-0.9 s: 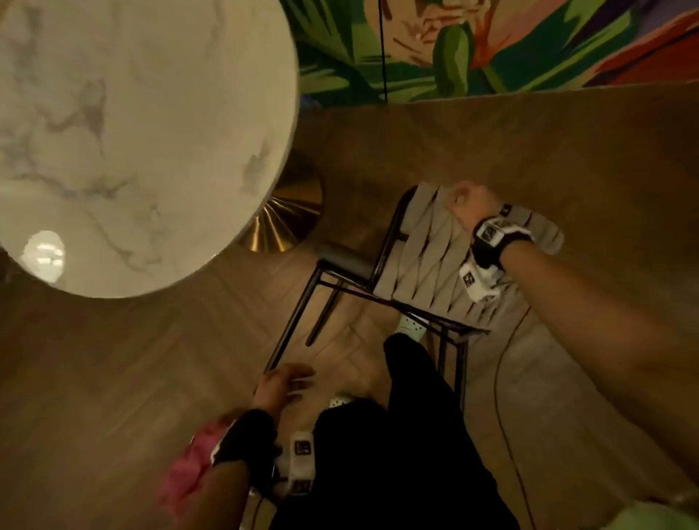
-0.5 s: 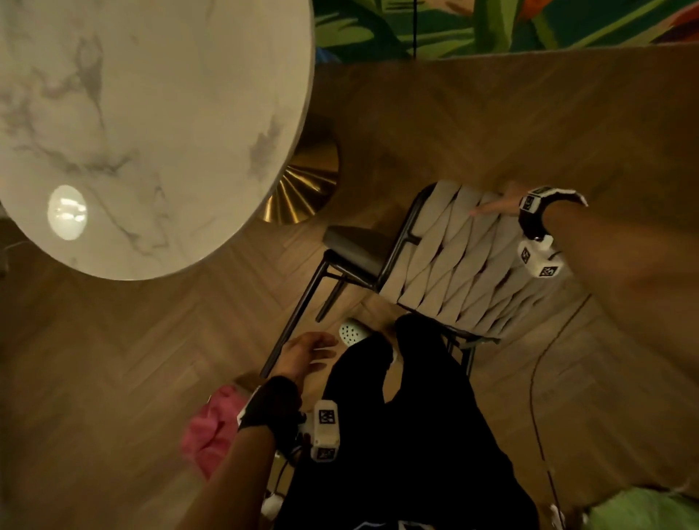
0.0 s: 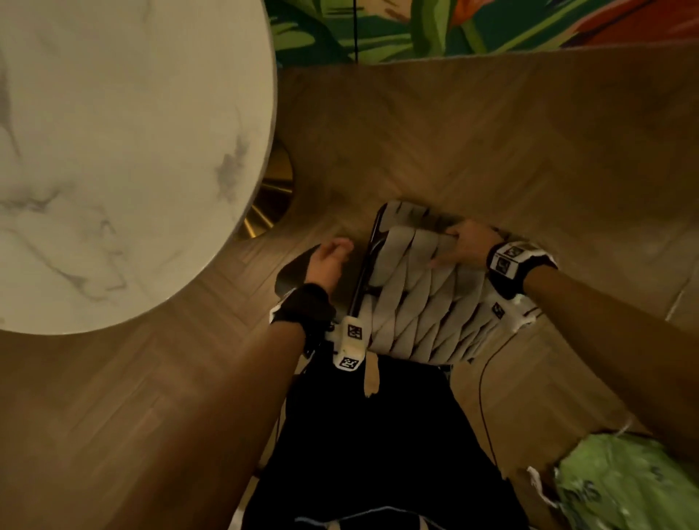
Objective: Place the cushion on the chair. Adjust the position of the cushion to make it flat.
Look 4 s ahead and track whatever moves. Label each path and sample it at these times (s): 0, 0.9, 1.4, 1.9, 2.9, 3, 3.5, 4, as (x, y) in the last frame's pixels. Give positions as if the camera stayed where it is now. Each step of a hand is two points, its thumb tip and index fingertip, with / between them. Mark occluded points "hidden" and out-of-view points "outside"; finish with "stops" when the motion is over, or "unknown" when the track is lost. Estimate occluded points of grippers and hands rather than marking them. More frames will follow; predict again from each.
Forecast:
gray woven chair with dark padded seat: (399, 286) (427, 192) (420, 265) (427, 288) (425, 196) (425, 177) (436, 121) (423, 122)
left hand: (351, 244)/(357, 243) (356, 318)/(366, 292) (308, 349)/(310, 351) (305, 401)/(312, 400) (342, 306)/(316, 291) (367, 301)/(352, 275) (392, 276)/(389, 248) (378, 266)/(388, 271)
right hand: (422, 265)/(442, 256) (395, 333)/(405, 306) (379, 398)/(384, 375) (534, 395)/(528, 394) (505, 298)/(505, 300) (513, 275)/(511, 277) (544, 189)/(542, 179) (539, 219)/(527, 220)

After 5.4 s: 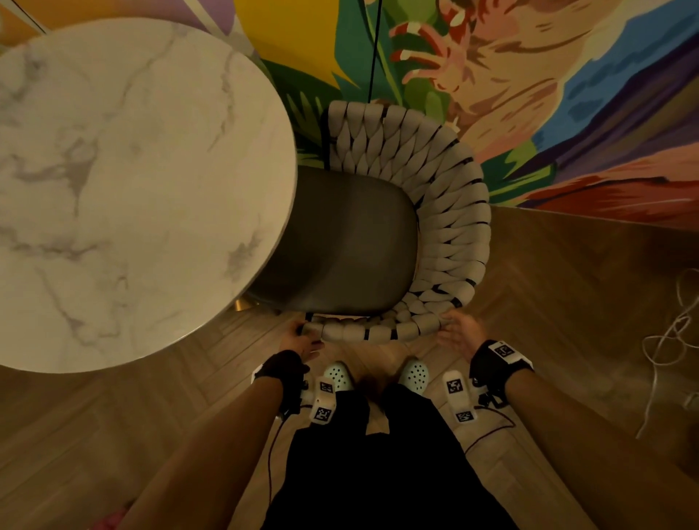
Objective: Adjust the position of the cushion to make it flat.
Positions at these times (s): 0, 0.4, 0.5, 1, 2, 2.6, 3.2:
left hand: (318, 335)/(309, 325) (302, 349)/(293, 322) (309, 352)/(303, 320) (310, 357)/(317, 334) (301, 333)/(308, 313) (304, 330)/(311, 315) (300, 317)/(296, 318)
right hand: (442, 315)/(437, 317) (456, 309)/(454, 290) (449, 325)/(437, 303) (430, 354)/(422, 331) (417, 328)/(411, 304) (416, 321)/(410, 304) (454, 236)/(474, 241)

